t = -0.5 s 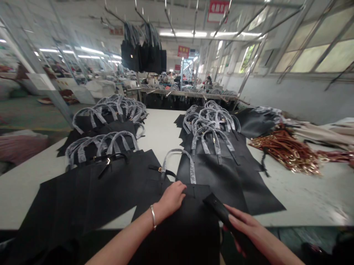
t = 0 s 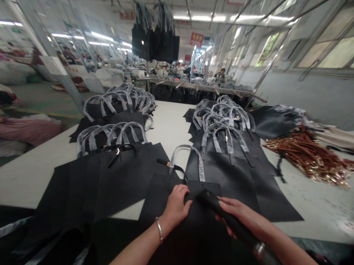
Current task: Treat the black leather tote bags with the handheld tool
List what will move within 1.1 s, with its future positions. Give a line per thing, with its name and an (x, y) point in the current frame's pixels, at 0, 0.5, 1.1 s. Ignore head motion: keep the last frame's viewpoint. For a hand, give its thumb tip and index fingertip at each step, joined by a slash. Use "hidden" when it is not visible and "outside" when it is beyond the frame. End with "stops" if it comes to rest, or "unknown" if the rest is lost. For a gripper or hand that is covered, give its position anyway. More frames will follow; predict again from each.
black handheld nozzle tool with hose: (220, 210) (212, 195) (194, 187)
left hand: (189, 201)/(190, 195) (187, 202)/(185, 190) (183, 209)/(183, 206)
right hand: (219, 202)/(213, 199) (207, 189)/(205, 183) (187, 181)/(184, 177)

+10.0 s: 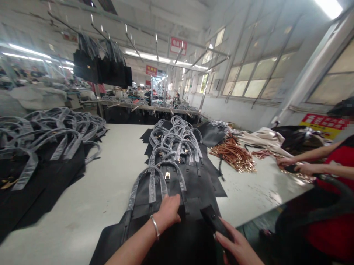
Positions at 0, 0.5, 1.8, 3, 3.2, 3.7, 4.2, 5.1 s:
black handheld nozzle tool with hose: (218, 227) (218, 231) (207, 232) (181, 233) (178, 232) (154, 235) (146, 243) (128, 262)
black leather tote panel with wrapped handle: (166, 243) (167, 253) (169, 260) (162, 263) (159, 264) outside (145, 247) outside
left hand: (180, 224)/(180, 206) (183, 213)/(188, 213) (171, 232)/(176, 225) (140, 244)/(129, 223) (142, 246)/(131, 222) (133, 243)/(137, 229) (137, 237)/(138, 230) (119, 261)/(125, 248)
right hand: (215, 230)/(216, 218) (215, 237)/(215, 220) (204, 235)/(205, 222) (177, 235)/(178, 223) (170, 235)/(173, 223) (150, 245)/(153, 223) unknown

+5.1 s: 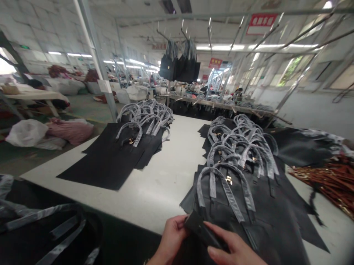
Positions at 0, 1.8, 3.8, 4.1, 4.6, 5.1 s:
black handheld nozzle tool with hose: (206, 235) outside (265, 216) (248, 241) (230, 235) (223, 222)
black leather tote panel with wrapped handle: (205, 256) (216, 262) hidden (209, 249) (209, 250) (206, 244)
left hand: (198, 228)/(199, 220) (224, 234)/(226, 220) unknown
right hand: (210, 248)/(200, 222) outside (263, 217)/(263, 205) (249, 246)/(245, 226) (227, 231)/(224, 219) (216, 215)/(214, 216)

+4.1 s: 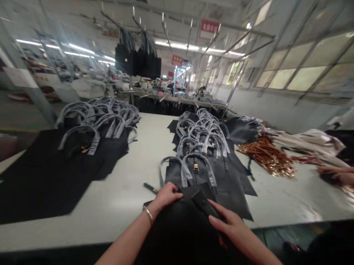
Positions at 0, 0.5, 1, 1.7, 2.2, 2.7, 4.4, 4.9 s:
black handheld nozzle tool with hose: (209, 211) (197, 212) (190, 204) (175, 211) (190, 214) (210, 223) (203, 209) (204, 211)
black leather tote panel with wrapped handle: (183, 232) (183, 232) (180, 228) (177, 236) (175, 221) (182, 222) (182, 206) (183, 214)
left hand: (180, 195)/(177, 194) (180, 197)/(178, 194) (173, 194)/(177, 190) (173, 197)/(176, 191) (170, 194)/(178, 190) (179, 200)/(172, 190) (175, 183)/(174, 180) (185, 178)/(183, 175)
right hand: (209, 214)/(207, 200) (193, 209)/(192, 201) (184, 200)/(183, 202) (171, 212)/(169, 207) (193, 222)/(185, 214) (209, 229)/(203, 209) (201, 219)/(201, 199) (202, 216)/(203, 199)

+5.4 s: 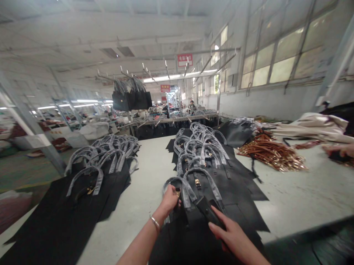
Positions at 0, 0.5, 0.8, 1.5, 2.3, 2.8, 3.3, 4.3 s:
black handheld nozzle tool with hose: (212, 218) (207, 229) (202, 239) (208, 229) (216, 254) (202, 247) (262, 230) outside
black leather tote panel with wrapped handle: (185, 243) (190, 254) outside outside outside outside outside (178, 254)
left hand: (179, 195)/(180, 190) (168, 205)/(165, 210) (177, 222)/(179, 232) (183, 232)/(188, 234) (194, 252)/(193, 241) (199, 259)/(199, 253) (168, 240)/(159, 230) (146, 217)/(139, 226)
right hand: (212, 222)/(212, 206) (207, 237)/(206, 216) (203, 248)/(200, 225) (205, 231)/(204, 219) (214, 259)/(212, 238) (201, 254)/(203, 233) (247, 218)/(249, 209) (262, 256)/(264, 240)

